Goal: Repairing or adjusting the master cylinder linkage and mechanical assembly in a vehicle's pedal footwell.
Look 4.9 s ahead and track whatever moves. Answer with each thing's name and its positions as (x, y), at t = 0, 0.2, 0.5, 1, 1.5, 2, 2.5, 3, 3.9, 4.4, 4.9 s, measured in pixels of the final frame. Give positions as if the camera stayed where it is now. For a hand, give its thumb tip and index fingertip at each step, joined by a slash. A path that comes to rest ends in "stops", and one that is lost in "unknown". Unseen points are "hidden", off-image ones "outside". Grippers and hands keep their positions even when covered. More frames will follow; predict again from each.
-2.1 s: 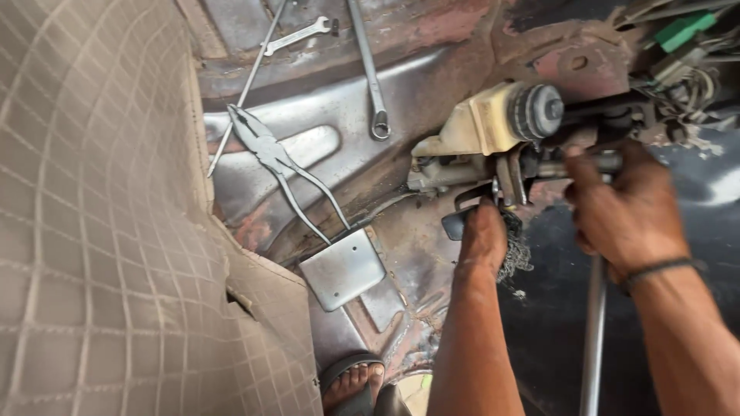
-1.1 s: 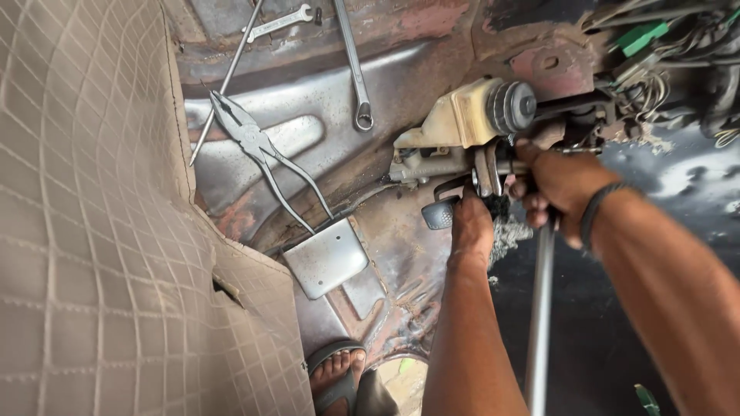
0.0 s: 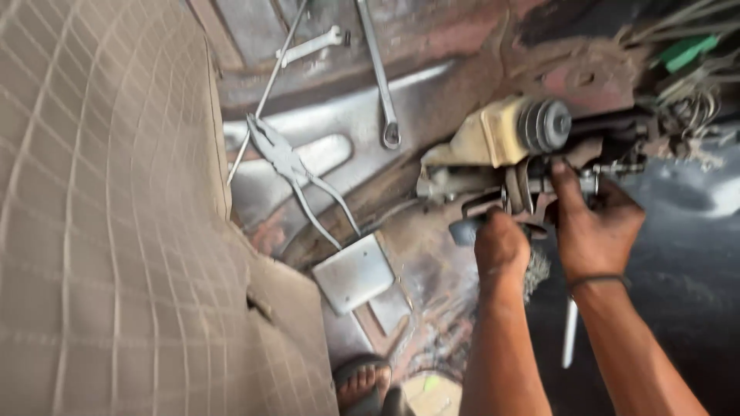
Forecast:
long-handled steel socket wrench: (572, 310) (581, 297) (614, 295) (583, 323) (574, 308) (591, 280) (582, 281) (594, 191) (583, 281) (578, 316) (567, 305)
grey cotton waste rag: (535, 268) (531, 260) (532, 257) (531, 257) (536, 270) (528, 254) (537, 248) (545, 277) (533, 249) (529, 260) (521, 267)
left hand: (502, 209)/(509, 214) (494, 202)/(514, 213) (489, 196)/(510, 205) (488, 197)/(507, 208) (491, 199)/(509, 207) (482, 198)/(506, 204) (492, 197)/(500, 192) (500, 207)/(507, 212) (492, 193)/(523, 195) (487, 200)/(500, 206) (491, 209)/(502, 207)
right hand: (567, 162)/(572, 199) (583, 158)/(579, 189) (585, 155)/(584, 194) (562, 164)/(579, 204) (557, 164)/(564, 201) (590, 157)/(592, 188) (552, 161)/(556, 206) (562, 169)/(574, 188) (563, 169)/(559, 199) (552, 164)/(565, 207) (550, 176)/(558, 202)

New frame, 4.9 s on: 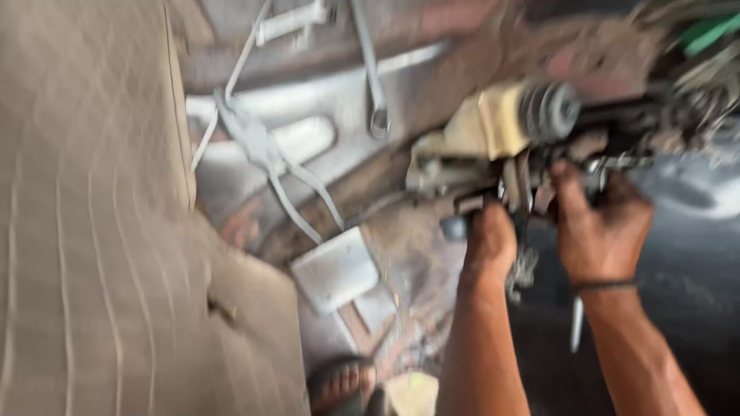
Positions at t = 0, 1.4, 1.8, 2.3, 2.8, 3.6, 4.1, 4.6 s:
long-handled steel socket wrench: (577, 310) (591, 258) (583, 274) (594, 169) (594, 280) (595, 172) (610, 257) (578, 264)
grey cotton waste rag: (523, 266) (534, 260) (536, 243) (521, 273) (523, 256) (523, 281) (522, 250) (533, 235)
left hand: (493, 204)/(504, 202) (486, 196)/(498, 200) (488, 186)/(507, 194) (493, 195)/(496, 199) (484, 191)/(497, 199) (485, 186)/(494, 191) (481, 182)/(498, 194) (482, 180)/(497, 186)
right hand: (563, 169)/(570, 198) (615, 141)/(611, 166) (570, 155)/(568, 189) (566, 157)/(578, 186) (582, 154)/(576, 182) (562, 152)/(577, 166) (625, 131)/(617, 162) (565, 133)/(557, 168)

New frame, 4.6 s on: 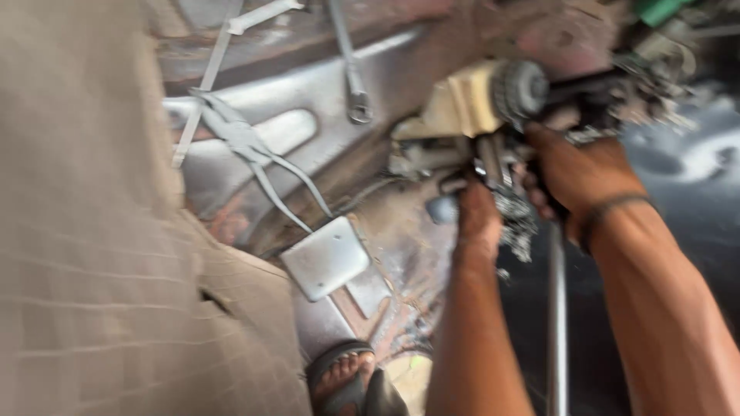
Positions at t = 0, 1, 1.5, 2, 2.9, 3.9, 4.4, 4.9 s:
long-handled steel socket wrench: (556, 254) (587, 152) (587, 282) (570, 276) (589, 161) (553, 141) (587, 285) (580, 290)
grey cotton waste rag: (517, 225) (494, 248) (505, 246) (508, 234) (509, 257) (502, 275) (496, 277) (516, 239)
short steel spanner: hidden hidden hidden hidden hidden hidden (450, 196) (477, 178)
left hand: (463, 174)/(479, 178) (479, 176)/(504, 179) (485, 183)/(516, 184) (484, 174)/(478, 166) (483, 169)/(521, 179) (491, 195)/(504, 196) (455, 202)/(486, 207) (473, 179)/(484, 173)
right hand: (536, 124)/(530, 160) (563, 139)/(559, 155) (605, 144)/(592, 158) (571, 136)/(545, 172) (556, 147)/(559, 168) (537, 133)/(558, 151) (543, 137)/(552, 176) (541, 141)/(546, 183)

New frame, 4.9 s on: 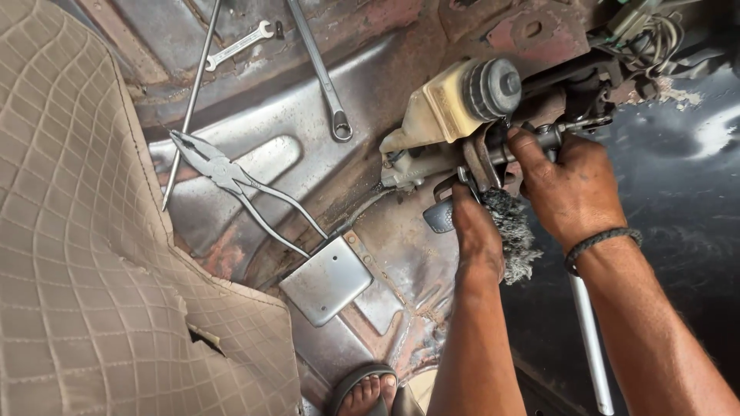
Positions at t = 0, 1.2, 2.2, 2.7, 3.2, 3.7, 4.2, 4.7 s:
long-handled steel socket wrench: (577, 283) (565, 280) (545, 138) (569, 282) (561, 263) (547, 262) stops
grey cotton waste rag: (512, 235) (523, 229) (517, 256) (510, 271) (506, 231) (507, 229) stops
left hand: (458, 178)/(472, 171) (461, 177)/(481, 164) (462, 173)/(483, 167) (461, 166)/(494, 166) (460, 171)/(472, 169) (457, 174)/(473, 163) (449, 176)/(463, 175) (453, 177)/(476, 168)
right hand: (514, 133)/(528, 174) (517, 135)/(527, 163) (516, 131)/(531, 149) (552, 141)/(554, 159) (521, 123)/(521, 163) (507, 125)/(512, 165) stops

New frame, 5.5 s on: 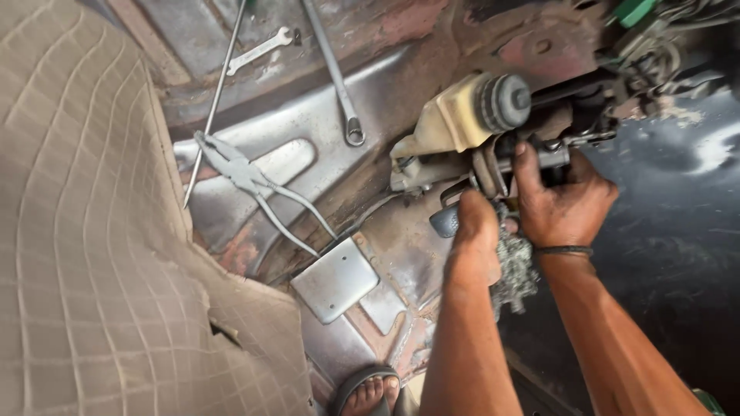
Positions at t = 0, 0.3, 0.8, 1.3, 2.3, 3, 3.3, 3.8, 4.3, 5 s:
long-handled steel socket wrench: (553, 157) (563, 295) (561, 286) (549, 281) (550, 289) (558, 292) (556, 289) (539, 154) (554, 262) (537, 158)
grey cotton waste rag: (515, 268) (500, 283) (500, 276) (498, 263) (498, 260) (510, 269) (501, 263) (485, 256) (499, 255) (496, 261)
short steel spanner: (474, 183) (474, 198) (468, 197) (468, 194) (464, 195) (466, 191) (462, 183) (467, 172) (466, 175) (470, 177)
left hand: (471, 202)/(503, 201) (473, 205)/(508, 212) (466, 200)/(500, 210) (455, 191)/(487, 191) (457, 192)/(489, 192) (457, 192)/(483, 192) (455, 189)/(477, 191) (455, 186)/(472, 193) (455, 181)/(466, 192) (465, 192)/(478, 204)
right hand: (521, 148)/(540, 160) (529, 155)/(531, 176) (547, 155)/(542, 176) (511, 156)/(514, 195) (501, 159)/(511, 189) (510, 157)/(517, 187) (507, 153)/(515, 185) (511, 141)/(522, 158) (527, 136)/(536, 173) (511, 146)/(534, 168)

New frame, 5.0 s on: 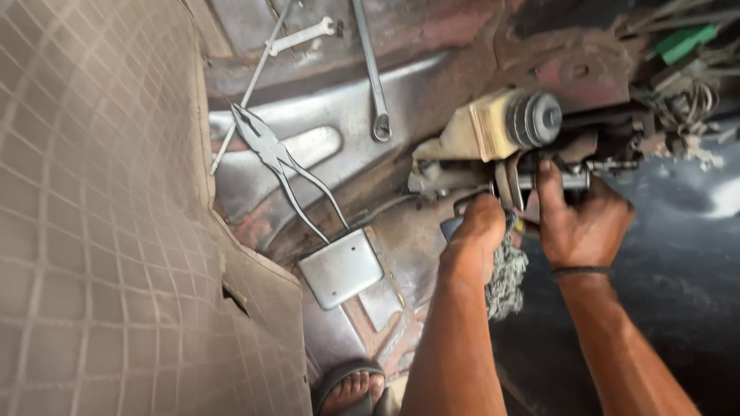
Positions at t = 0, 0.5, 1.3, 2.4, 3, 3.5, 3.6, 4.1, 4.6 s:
long-handled steel socket wrench: (573, 181) (577, 303) (554, 318) (600, 307) (630, 324) (590, 324) (584, 347) (594, 375) (556, 305)
grey cotton waste rag: (506, 277) (501, 281) (499, 287) (513, 275) (541, 287) (503, 286) (500, 283) (494, 267) (486, 264)
left hand: (487, 204)/(496, 216) (484, 200)/(492, 202) (469, 188)/(483, 189) (487, 194)/(499, 204) (503, 196)/(504, 205) (497, 188)/(517, 199) (494, 190)/(516, 201) (483, 188)/(501, 199) (485, 190)/(498, 203)
right hand: (549, 165)/(567, 190) (572, 162)/(568, 200) (559, 163)/(565, 178) (558, 149)/(565, 203) (584, 150)/(590, 216) (556, 163)/(566, 209) (554, 167)/(569, 209) (571, 165)/(584, 204) (566, 172)/(561, 192)

